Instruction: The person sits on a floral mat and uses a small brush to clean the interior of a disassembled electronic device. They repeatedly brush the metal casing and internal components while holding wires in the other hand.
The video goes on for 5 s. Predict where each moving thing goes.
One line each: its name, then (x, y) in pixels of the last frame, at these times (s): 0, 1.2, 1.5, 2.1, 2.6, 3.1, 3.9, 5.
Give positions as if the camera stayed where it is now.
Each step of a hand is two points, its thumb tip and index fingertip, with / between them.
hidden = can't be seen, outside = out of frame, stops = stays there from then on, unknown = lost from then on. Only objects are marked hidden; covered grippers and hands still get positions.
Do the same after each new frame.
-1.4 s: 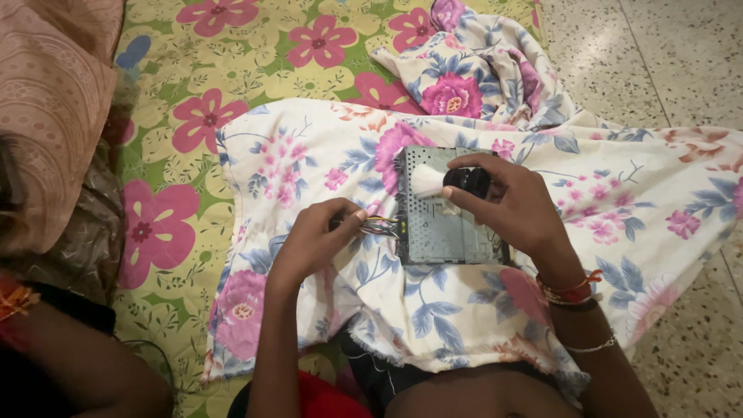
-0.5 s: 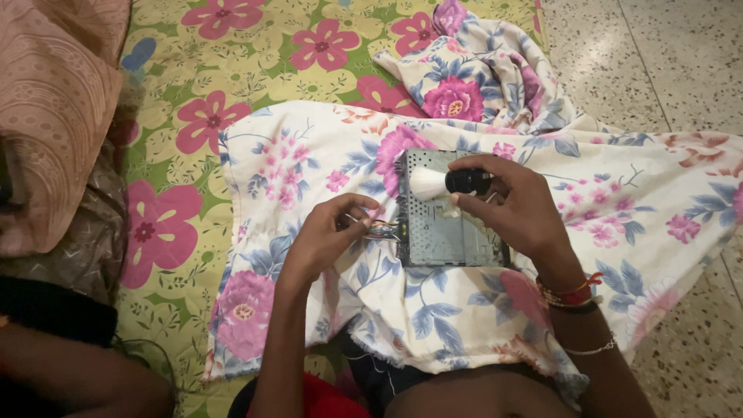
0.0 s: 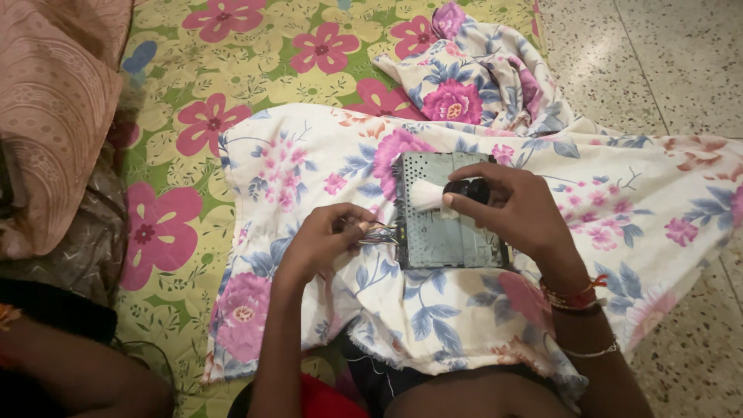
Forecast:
left hand: (366, 227)/(372, 221) (362, 215)/(366, 208) (361, 225)/(356, 221) (360, 222)/(355, 220) (362, 210)/(364, 214) (362, 220)/(361, 218) (367, 215)/(364, 206) (364, 212)/(359, 212)

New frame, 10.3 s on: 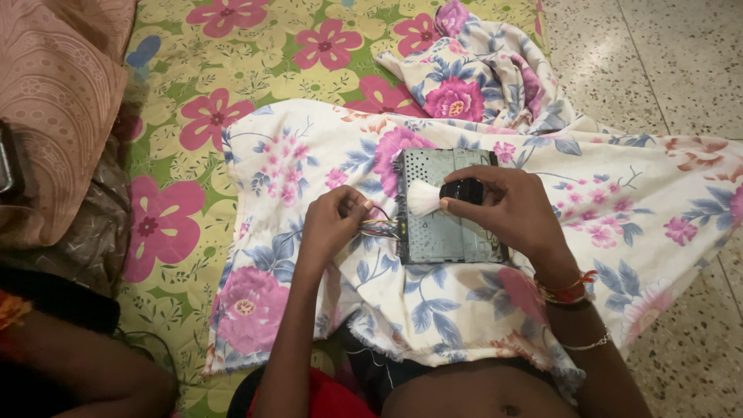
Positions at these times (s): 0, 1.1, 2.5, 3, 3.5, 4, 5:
small brush with black handle and white bristles: (446, 194) (445, 195) (444, 197) (443, 198) (458, 193) (456, 189) (436, 220)
right hand: (447, 206)/(449, 184) (446, 207)/(448, 187) (442, 209)/(446, 188) (439, 210)/(446, 188) (450, 203)/(457, 179) (445, 213)/(441, 187) (440, 218)/(431, 205)

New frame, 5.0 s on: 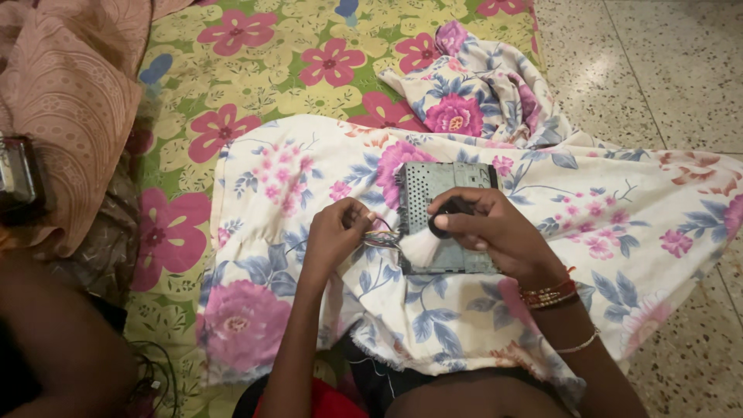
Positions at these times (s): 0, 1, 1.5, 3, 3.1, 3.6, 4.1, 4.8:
small brush with black handle and white bristles: (437, 230) (450, 212) (451, 215) (432, 193) (428, 220) (428, 194) (435, 188) (439, 195)
right hand: (440, 228)/(431, 215) (437, 214)/(435, 213) (439, 215)/(440, 214) (416, 209)/(421, 193) (419, 231)/(421, 221) (414, 211)/(415, 198) (417, 202)/(421, 191) (422, 202)/(430, 200)

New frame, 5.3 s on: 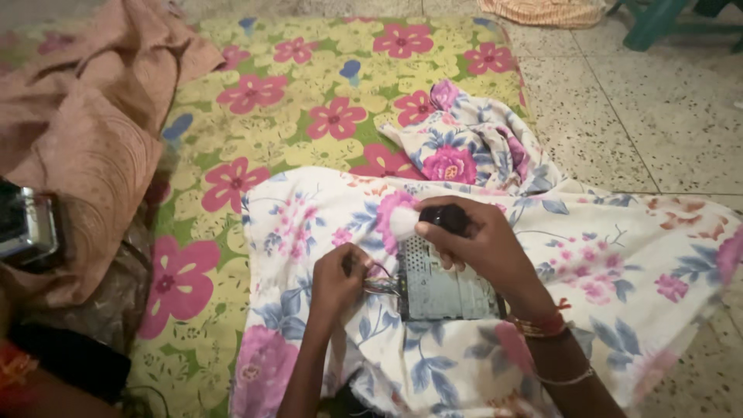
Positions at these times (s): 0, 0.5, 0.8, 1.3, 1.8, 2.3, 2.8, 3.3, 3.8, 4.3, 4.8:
small brush with black handle and white bristles: (430, 221) (514, 169) (491, 185) (563, 150) (458, 228) (439, 256) (429, 250) (435, 245) (437, 249) (434, 253) (432, 255)
right hand: (423, 229)/(419, 213) (511, 179)/(520, 140) (509, 192)/(515, 149) (535, 180)/(566, 133) (448, 245)/(445, 225) (436, 270)/(429, 253) (425, 266)/(418, 249) (430, 259)/(423, 244) (431, 264)/(424, 247) (428, 269)/(423, 253) (426, 272)/(421, 256)

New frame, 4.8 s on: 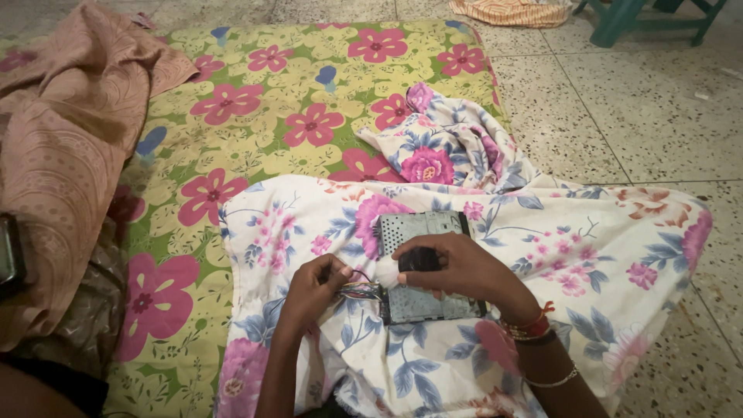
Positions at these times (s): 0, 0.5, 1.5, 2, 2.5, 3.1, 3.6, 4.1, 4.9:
small brush with black handle and white bristles: (406, 265) (408, 266) (417, 258) (416, 245) (402, 276) (412, 251) (417, 220) (412, 246) (412, 224)
right hand: (401, 282)/(396, 266) (400, 283)/(396, 269) (405, 271)/(406, 266) (404, 258)/(405, 246) (394, 292)/(399, 282) (395, 267)/(399, 256) (400, 237)/(408, 222) (397, 250)/(404, 243) (395, 239)/(402, 223)

